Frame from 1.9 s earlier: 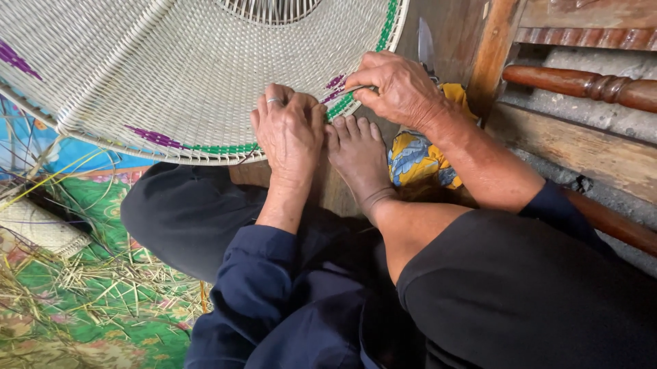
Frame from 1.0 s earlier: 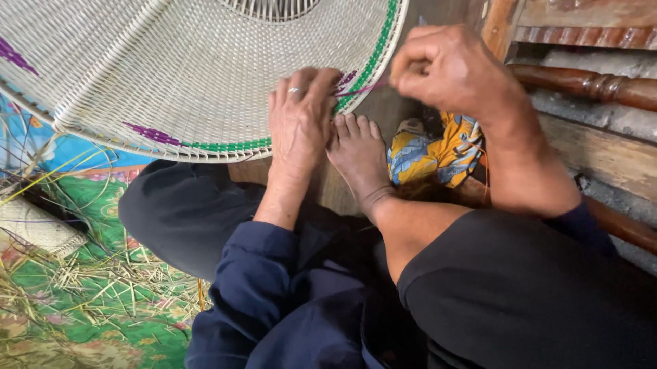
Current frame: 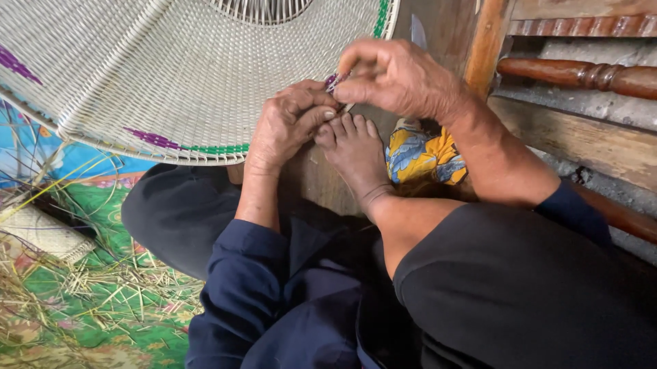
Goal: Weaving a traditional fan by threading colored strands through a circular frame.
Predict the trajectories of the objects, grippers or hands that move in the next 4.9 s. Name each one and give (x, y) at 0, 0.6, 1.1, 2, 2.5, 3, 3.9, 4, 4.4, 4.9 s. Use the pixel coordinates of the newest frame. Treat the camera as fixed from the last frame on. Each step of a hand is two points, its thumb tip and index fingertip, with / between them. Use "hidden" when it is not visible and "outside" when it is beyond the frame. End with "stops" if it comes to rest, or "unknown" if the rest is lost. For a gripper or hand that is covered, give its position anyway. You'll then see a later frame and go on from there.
left hand: (332, 115)/(331, 105) (324, 109)/(315, 110) (318, 114)/(313, 120) (315, 115)/(310, 125) (315, 116)/(312, 121) (315, 111)/(310, 118) stops
right hand: (346, 87)/(349, 84) (354, 83)/(351, 83) (353, 83)/(349, 81) (355, 78)/(350, 85) (353, 84)/(349, 84) (354, 86)/(349, 85) (357, 83)/(347, 84) (358, 82)/(348, 85) (359, 81)/(347, 83) (354, 85)/(350, 84)

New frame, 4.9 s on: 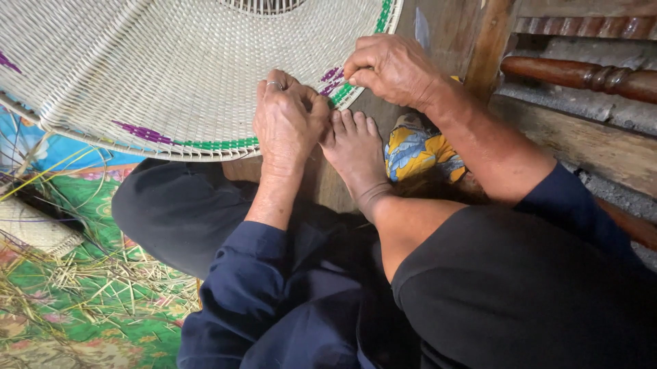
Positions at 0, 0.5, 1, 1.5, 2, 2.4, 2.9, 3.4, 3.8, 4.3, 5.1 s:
purple strand: (326, 91) (328, 91) (329, 91) (329, 91) (329, 91) (331, 90) (330, 90) (331, 90) (334, 91) (333, 94) (348, 86)
thin weaving pick: (342, 80) (342, 80) (341, 80) (341, 80) (342, 80) (343, 80) (341, 79) (342, 79) (344, 81) (360, 77) (405, 46)
left hand: (318, 102)/(312, 111) (319, 100)/(314, 110) (322, 101)/(316, 110) (323, 100)/(317, 109) (322, 100)/(317, 109) (325, 102)/(320, 108) (323, 98)/(318, 101) (323, 96)/(319, 102) (327, 96)/(319, 100) (330, 104)/(320, 97) (295, 134)/(293, 104)
right hand: (356, 78)/(352, 77) (356, 78)/(350, 78) (359, 77)/(351, 78) (360, 77)/(351, 80) (360, 76)/(352, 80) (361, 79)/(352, 82) (362, 78)/(351, 82) (363, 79)/(352, 84) (363, 78)/(354, 81) (367, 82)/(359, 72) (415, 47)/(431, 38)

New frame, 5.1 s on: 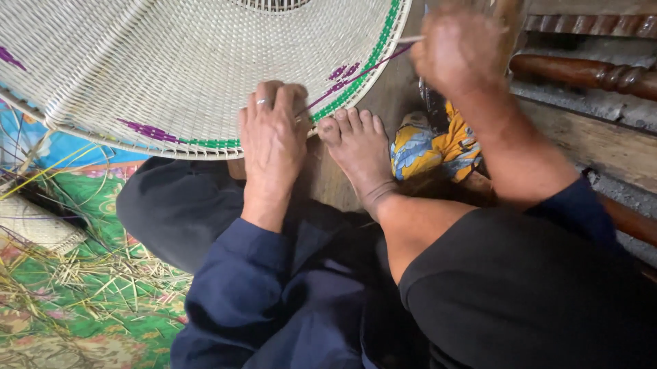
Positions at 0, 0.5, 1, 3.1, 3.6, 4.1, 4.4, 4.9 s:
purple strand: (354, 79) (349, 84) (463, 58) (327, 99) (331, 99) (332, 99) (318, 104) (334, 95)
thin weaving pick: (412, 39) (389, 57) (366, 75) (344, 83) (359, 80) (364, 76) (377, 68) (369, 68)
left hand: (301, 126)/(300, 95) (318, 136)/(318, 101) (335, 114)/(340, 80) (301, 129)/(303, 112) (304, 133)/(301, 110) (305, 134)/(300, 112) (316, 153)/(316, 134) (320, 160)/(315, 130)
right hand: (422, 39)/(439, 30) (382, 61)/(378, 52) (372, 74)/(379, 75) (353, 77)/(360, 78) (373, 81)/(378, 78) (376, 75)/(382, 70) (390, 66)/(397, 71) (385, 68)/(390, 69)

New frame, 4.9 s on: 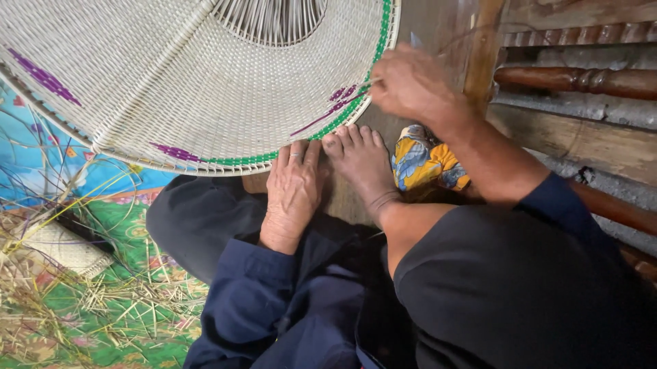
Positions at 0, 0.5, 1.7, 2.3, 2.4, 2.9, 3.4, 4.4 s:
purple strand: (334, 111) (452, 38) (449, 39) (449, 40) (450, 40) (442, 45) (434, 50) (431, 47)
knife with dark handle: (416, 41) (416, 41) (416, 41) (416, 41) (416, 41) (416, 41) (449, 74) (430, 122)
left hand: (322, 169)/(317, 142) (322, 171)/(318, 141) (319, 169)/(317, 140) (319, 168)/(317, 141) (319, 168)/(317, 141) (318, 170)/(317, 143) (373, 68)/(365, 68) (405, 75)/(388, 62)
right hand: (378, 84)/(383, 85) (366, 93)/(372, 91) (372, 90)/(372, 92) (373, 90)/(373, 92) (374, 90)/(374, 93) (373, 87)/(375, 82) (377, 131)/(380, 122) (417, 141)/(419, 126)

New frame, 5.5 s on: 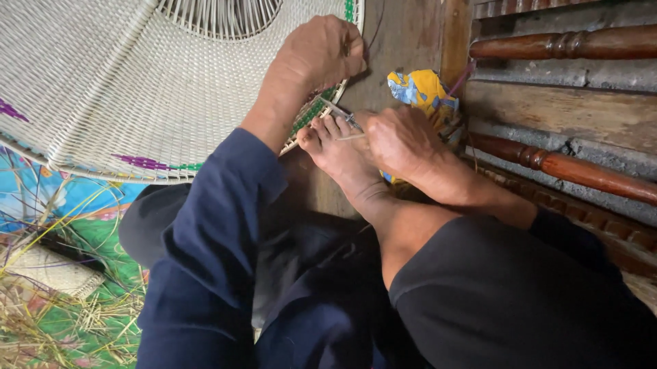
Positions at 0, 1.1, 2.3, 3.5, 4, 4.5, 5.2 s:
purple strand: (376, 36) (372, 39) hidden outside (118, 251) (218, 172) (153, 192)
knife with dark handle: (343, 114) (335, 109) (336, 112) hidden (365, 126) stops
right hand: (362, 137)/(374, 131) (354, 134)/(367, 135) (364, 137)/(371, 138) (232, 147)/(213, 145) (275, 127)/(266, 124) (257, 157)/(254, 154) (297, 44)/(301, 32)

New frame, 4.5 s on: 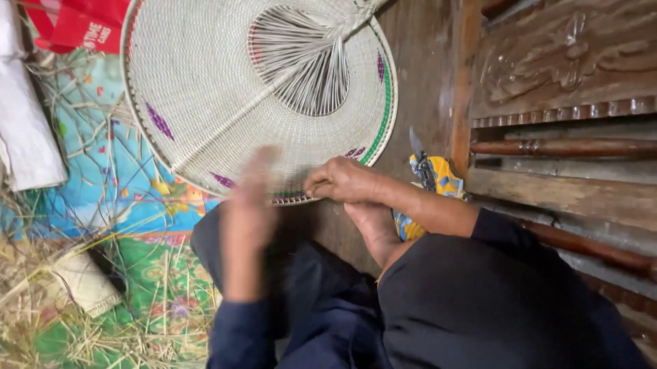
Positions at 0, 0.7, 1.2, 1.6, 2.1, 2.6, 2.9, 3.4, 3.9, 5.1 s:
round woven fan: (259, 87) (259, 87) (259, 87) (247, 133) (278, 133) (277, 144) stops
purple strand: (282, 202) (233, 206) (237, 201) (273, 226) (291, 221) (310, 215) stops
thin weaving pick: hidden hidden hidden hidden hidden hidden (373, 160) (349, 172) (348, 170) (384, 89)
left hand: (248, 195)/(248, 181) (302, 182)/(302, 179) (304, 179)/(298, 181) (324, 219)/(324, 215) (305, 209)/(314, 209) (337, 214)/(337, 216) stops
right hand: (314, 196)/(310, 195) (356, 132)/(357, 127) (357, 144)/(354, 145) (383, 121)/(389, 107) (384, 139)/(379, 113) (404, 132)/(412, 94) (391, 155)/(385, 155) (364, 167)/(351, 166) (364, 168)/(355, 167) (386, 105)/(397, 66)

